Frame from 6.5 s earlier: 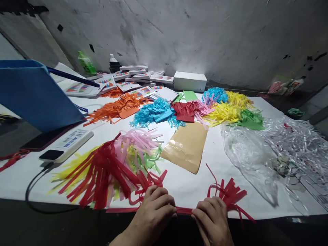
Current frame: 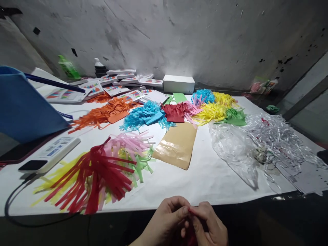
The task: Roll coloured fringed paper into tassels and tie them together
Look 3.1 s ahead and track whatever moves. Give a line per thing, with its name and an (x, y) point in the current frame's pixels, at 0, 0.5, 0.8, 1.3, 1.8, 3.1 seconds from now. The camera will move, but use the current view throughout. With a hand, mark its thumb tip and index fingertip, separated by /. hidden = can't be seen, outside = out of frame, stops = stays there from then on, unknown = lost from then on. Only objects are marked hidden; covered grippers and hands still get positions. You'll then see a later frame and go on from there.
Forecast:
left hand: (188, 206)/(189, 212) (186, 209)/(187, 217) (188, 210)/(188, 219) (188, 212)/(187, 219) (189, 209)/(191, 221) (189, 207)/(187, 221)

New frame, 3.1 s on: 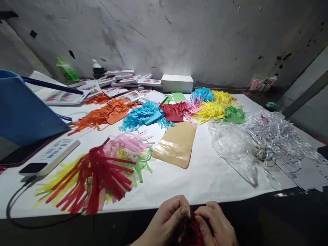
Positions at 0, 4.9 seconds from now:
left hand: (187, 205)/(186, 219) (151, 107)/(148, 106)

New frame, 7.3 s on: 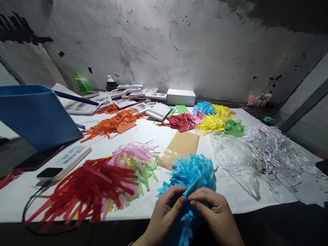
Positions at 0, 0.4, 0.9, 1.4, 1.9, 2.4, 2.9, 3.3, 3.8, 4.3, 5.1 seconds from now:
folded stack of blue fringed paper: (191, 186) (195, 189) (195, 189) (195, 188) (195, 189) (195, 189) (195, 190) (195, 191) (196, 191) (195, 190) (153, 131)
left hand: (187, 197)/(191, 192) (186, 194)/(189, 192) (186, 194)/(188, 191) (189, 201)/(189, 207) (191, 204)/(190, 212) (188, 200)/(189, 208) (193, 208)/(193, 202) (188, 203)/(193, 204) (190, 196)/(198, 194) (187, 200)/(195, 202) unknown
right hand: (190, 201)/(189, 205) (190, 205)/(188, 204) (192, 208)/(189, 197) (196, 208)/(191, 201) (201, 205)/(198, 210) (198, 203)/(196, 206) (201, 203)/(198, 207) (202, 200)/(198, 191) (201, 192)/(196, 199) (200, 194)/(194, 194) (265, 187)/(258, 183)

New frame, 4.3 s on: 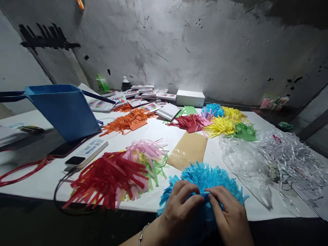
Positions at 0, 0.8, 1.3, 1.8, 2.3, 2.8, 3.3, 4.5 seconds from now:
folded stack of blue fringed paper: (202, 190) (163, 130) (147, 106) (151, 123) stops
blue fringed paper sheet: hidden (243, 184) (235, 187) (223, 191) (224, 205) (222, 204) (212, 185) (199, 188)
right hand: (209, 194)/(203, 193) (278, 195)/(270, 191) unknown

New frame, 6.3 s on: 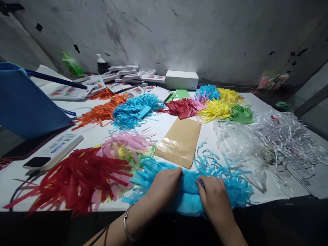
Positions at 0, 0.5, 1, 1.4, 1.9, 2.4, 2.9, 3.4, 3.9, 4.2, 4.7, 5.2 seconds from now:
left hand: (178, 176)/(179, 180) (178, 179)/(180, 182) (176, 173)/(178, 173) (184, 185)/(184, 188) (175, 183)/(175, 187) (179, 185)/(180, 189) (178, 189)/(178, 193) (181, 183)/(181, 186) (182, 188)/(184, 190) (182, 189)/(181, 194) (183, 190)/(183, 191) (189, 187)/(188, 194)
right hand: (199, 178)/(197, 182) (207, 176)/(199, 164) (194, 192)/(185, 184) (195, 194)/(186, 185) (198, 181)/(197, 190) (187, 190)/(184, 188) (200, 196)/(194, 196) (192, 191)/(187, 191) (192, 192)/(186, 193) (200, 196)/(193, 196) (199, 189)/(196, 194) (196, 191)/(190, 195)

